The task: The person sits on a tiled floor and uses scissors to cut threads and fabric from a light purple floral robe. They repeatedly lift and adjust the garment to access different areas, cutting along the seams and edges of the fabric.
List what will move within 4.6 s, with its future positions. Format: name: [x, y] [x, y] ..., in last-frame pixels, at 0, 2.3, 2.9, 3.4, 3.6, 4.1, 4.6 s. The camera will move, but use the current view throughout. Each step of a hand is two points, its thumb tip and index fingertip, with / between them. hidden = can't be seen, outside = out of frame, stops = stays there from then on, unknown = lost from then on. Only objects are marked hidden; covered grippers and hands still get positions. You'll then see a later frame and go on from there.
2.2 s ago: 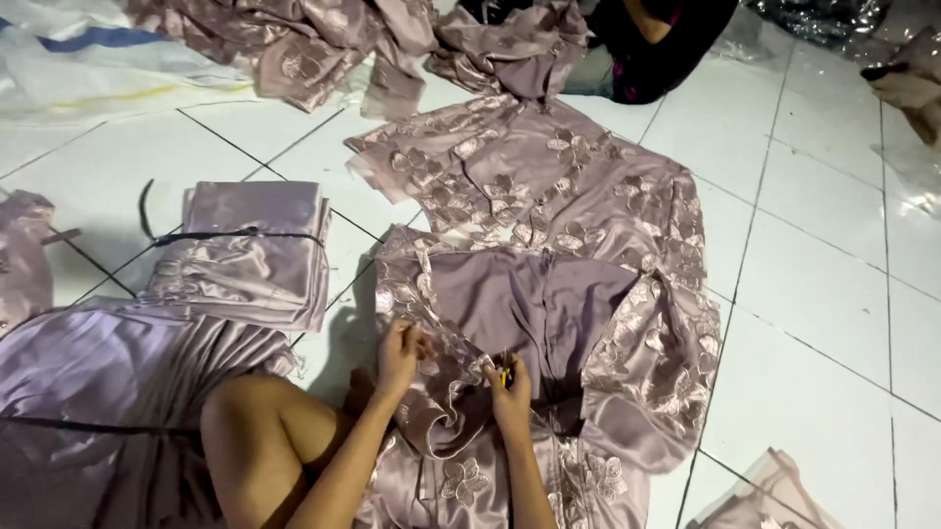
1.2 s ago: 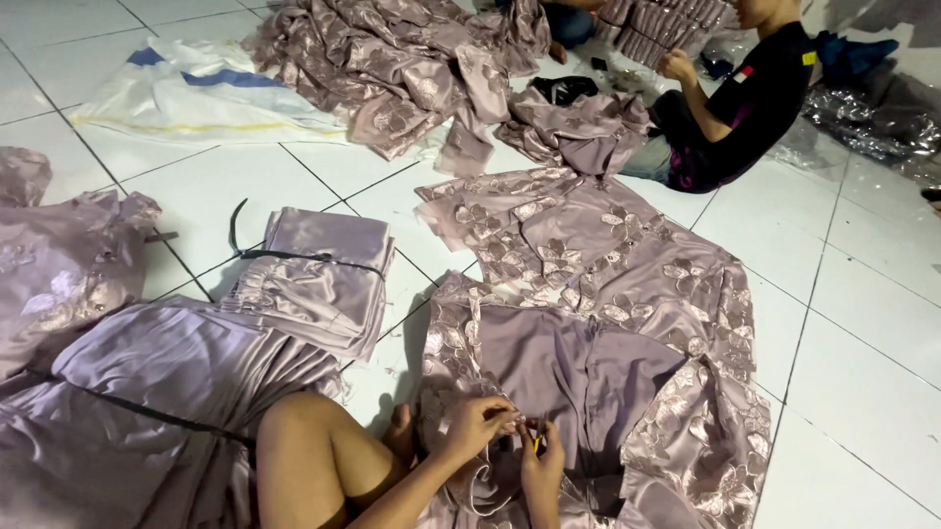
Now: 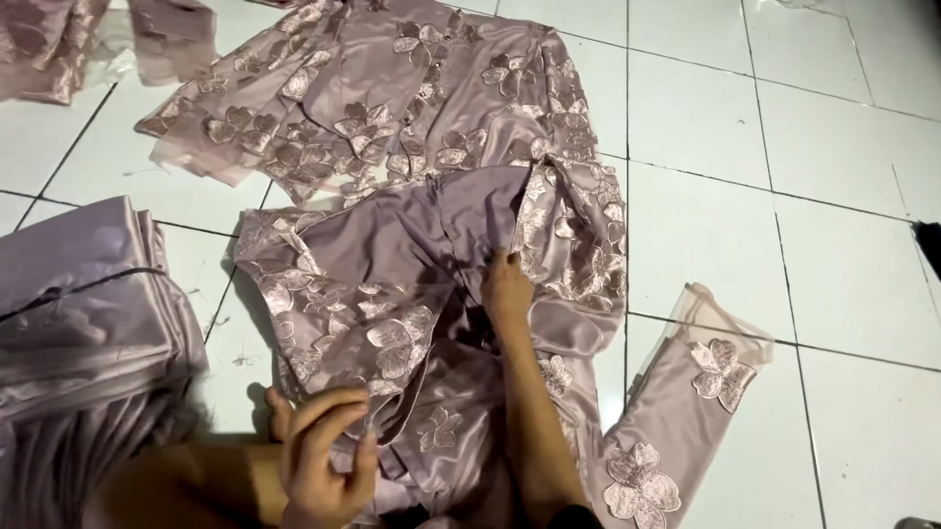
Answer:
yellow-handled thread snips: hidden hidden [510, 299] [546, 295] [535, 301] [522, 272] [538, 267]
light purple floral robe: [448, 345] [440, 340] [431, 332] [451, 327] [452, 327] [450, 330] [443, 327]
left hand: [369, 430]/[362, 414] [440, 268]/[424, 251] [449, 337]/[421, 316] [450, 297]/[444, 305] [458, 294]/[464, 295] [471, 301]/[450, 287] [436, 284]/[455, 314]
right hand: [480, 264]/[501, 253] [562, 446]/[552, 428] [487, 297]/[489, 303] [524, 285]/[530, 284] [505, 289]/[516, 266] [488, 269]/[497, 260] [453, 329]/[446, 330]

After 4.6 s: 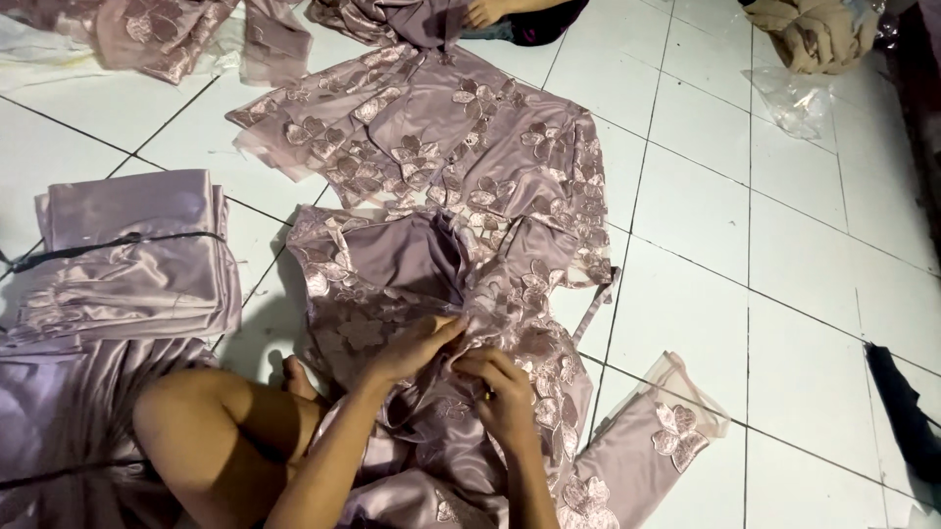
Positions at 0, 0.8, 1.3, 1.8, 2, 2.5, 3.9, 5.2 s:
yellow-handled thread snips: [546, 327] [562, 318] [473, 356] [475, 349] [480, 344] [476, 355] [464, 364] [475, 366]
light purple floral robe: [456, 367] [449, 370] [427, 359] [424, 355] [428, 354] [425, 351] [429, 353] [436, 355]
left hand: [460, 326]/[468, 357] [418, 353]/[422, 345] [388, 346]/[408, 342] [434, 375]/[412, 397] [431, 358]/[430, 358] [434, 352]/[425, 353] [436, 360]/[451, 357] [448, 379]/[458, 376]
right hand: [464, 371]/[458, 371] [567, 304]/[568, 303] [466, 343]/[484, 304] [446, 349]/[451, 345] [455, 340]/[460, 336] [455, 354]/[471, 346] [458, 376]/[473, 378] [472, 375]/[476, 382]

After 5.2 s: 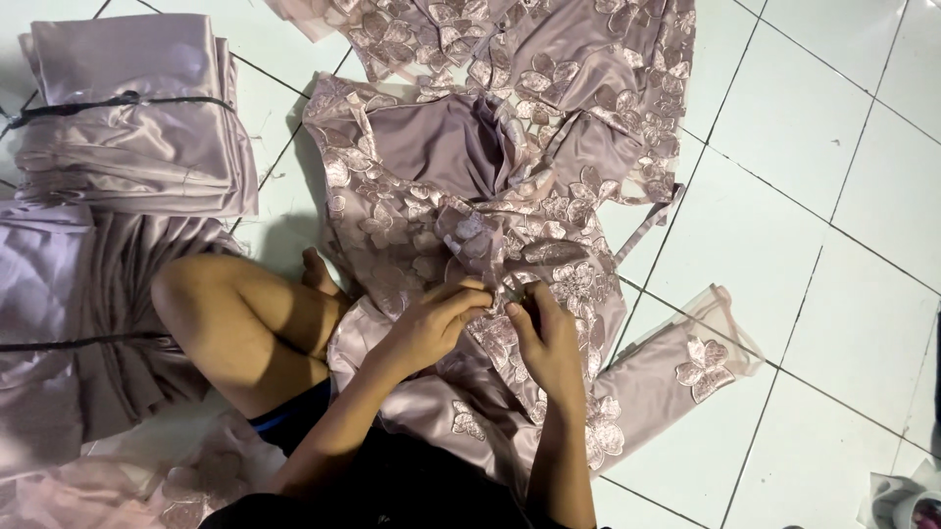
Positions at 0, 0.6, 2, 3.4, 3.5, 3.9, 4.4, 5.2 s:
yellow-handled thread snips: [515, 298] [870, 299] outside stops
light purple floral robe: [470, 279] [487, 276] [517, 280] [526, 290] [528, 290] [514, 284] [506, 282] [503, 290]
left hand: [481, 307]/[493, 306] [469, 332]/[450, 274] [431, 296]/[423, 287] [434, 308]/[426, 309] [438, 313]/[430, 305] [373, 255]/[372, 245] [387, 279]/[381, 275] [404, 274]/[406, 295]
right hand: [509, 306]/[512, 313] [796, 293]/[801, 286] [595, 335]/[596, 333] [662, 382]/[657, 390] [656, 378]/[650, 381] [657, 383]/[661, 404] [606, 342]/[609, 337] [654, 342]/[639, 332]

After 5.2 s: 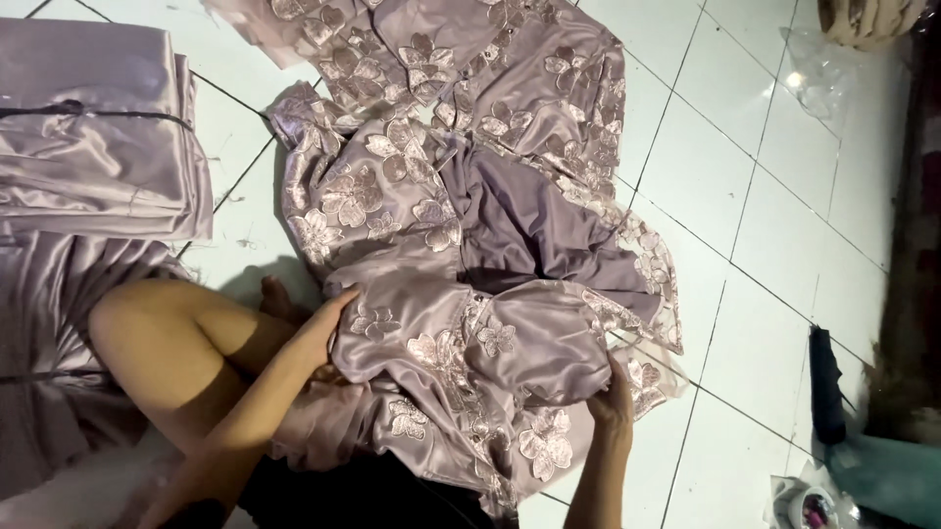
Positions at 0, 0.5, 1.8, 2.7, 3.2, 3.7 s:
light purple floral robe: [463, 301] [596, 254] hidden outside outside outside
left hand: [363, 284]/[363, 308] [488, 49]/[498, 43] unknown
right hand: [600, 350]/[586, 341] outside unknown

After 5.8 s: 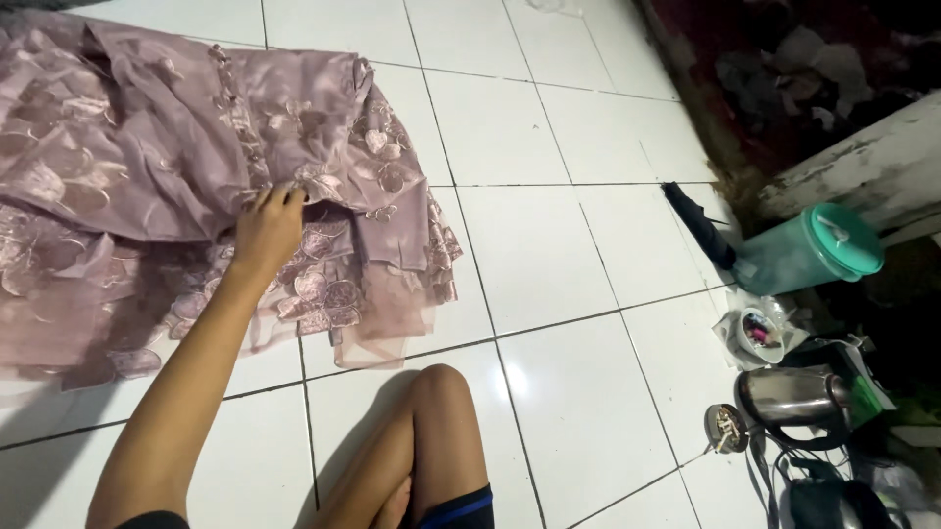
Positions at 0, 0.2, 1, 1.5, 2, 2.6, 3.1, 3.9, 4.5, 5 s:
yellow-handled thread snips: hidden [570, 491] [360, 278] [328, 241] [434, 201] [456, 423] [348, 501] [310, 473] [314, 449] [362, 413]
light purple floral robe: [221, 169] [195, 178] [167, 237] [116, 234] [197, 261] [226, 341] [266, 354] [261, 365] [269, 363] [272, 359]
left hand: [298, 206]/[303, 196] [317, 225]/[313, 217] [121, 323]/[127, 256] outside outside outside [281, 507]/[261, 490] [253, 471]/[255, 478] [202, 519]/outside [300, 456]/[300, 440]
right hand: [588, 516]/[589, 510] [542, 463]/[539, 458] [353, 280]/[347, 274] [300, 222]/[300, 211] [424, 205]/[432, 216] [460, 423]/[465, 424] [353, 513]/[355, 471] [323, 488]/[331, 469] [324, 457]/[337, 455] [363, 420]/[354, 435]

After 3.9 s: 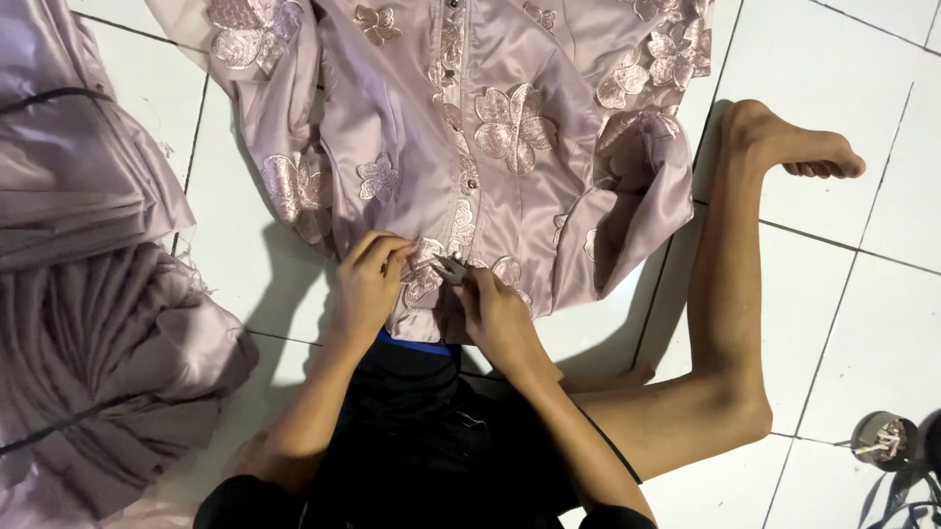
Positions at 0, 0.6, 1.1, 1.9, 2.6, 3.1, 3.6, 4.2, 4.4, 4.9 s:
yellow-handled thread snips: [451, 272] [463, 252] [520, 243] [453, 261] [460, 254] [469, 242] [455, 234] [503, 230] [488, 237] [459, 237]
light purple floral robe: [448, 140] [454, 143] [459, 139] [458, 141] [465, 110] [456, 101] stops
left hand: [411, 244]/[411, 251] [357, 261]/[343, 298] [449, 252]/[454, 237] [442, 239]/[434, 243] [442, 242]/[444, 243] [402, 239]/[421, 233] [408, 218]/[407, 220] [449, 254]/[441, 235] [438, 242]/[431, 227] [432, 232]/[429, 232]
right hand: [458, 292]/[471, 279] [470, 265]/[480, 270] [519, 251]/[503, 260] [455, 278]/[466, 276] [460, 267]/[468, 264] [475, 254]/[481, 248] [464, 250]/[471, 248] [505, 239]/[504, 244] [490, 243]/[490, 249] [470, 253]/[475, 253]

